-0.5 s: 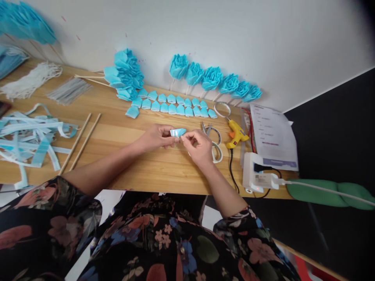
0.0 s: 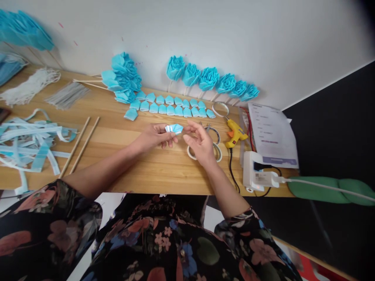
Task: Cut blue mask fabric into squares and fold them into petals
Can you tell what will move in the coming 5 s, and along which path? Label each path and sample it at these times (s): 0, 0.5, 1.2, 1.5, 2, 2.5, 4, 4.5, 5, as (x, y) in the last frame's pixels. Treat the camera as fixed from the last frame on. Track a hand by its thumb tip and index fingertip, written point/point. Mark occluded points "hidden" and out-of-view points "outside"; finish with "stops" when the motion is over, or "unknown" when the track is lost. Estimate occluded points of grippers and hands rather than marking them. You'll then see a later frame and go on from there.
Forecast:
folded blue mask fabric petal: (175, 129) (178, 133) (177, 132) (177, 132) (179, 136) (177, 146) (175, 146) (174, 142) (176, 140)
small thin strip of tape: hidden hidden hidden hidden (202, 123) (181, 140) (178, 141) (172, 133) (173, 134)
right hand: (183, 136)/(186, 123) (182, 137)/(183, 123) (216, 123)/(212, 118) (204, 127)/(202, 128) (206, 122)/(203, 123) (187, 141)/(183, 142) (183, 143)/(178, 143) (181, 141)/(178, 134) (185, 134)/(180, 141)

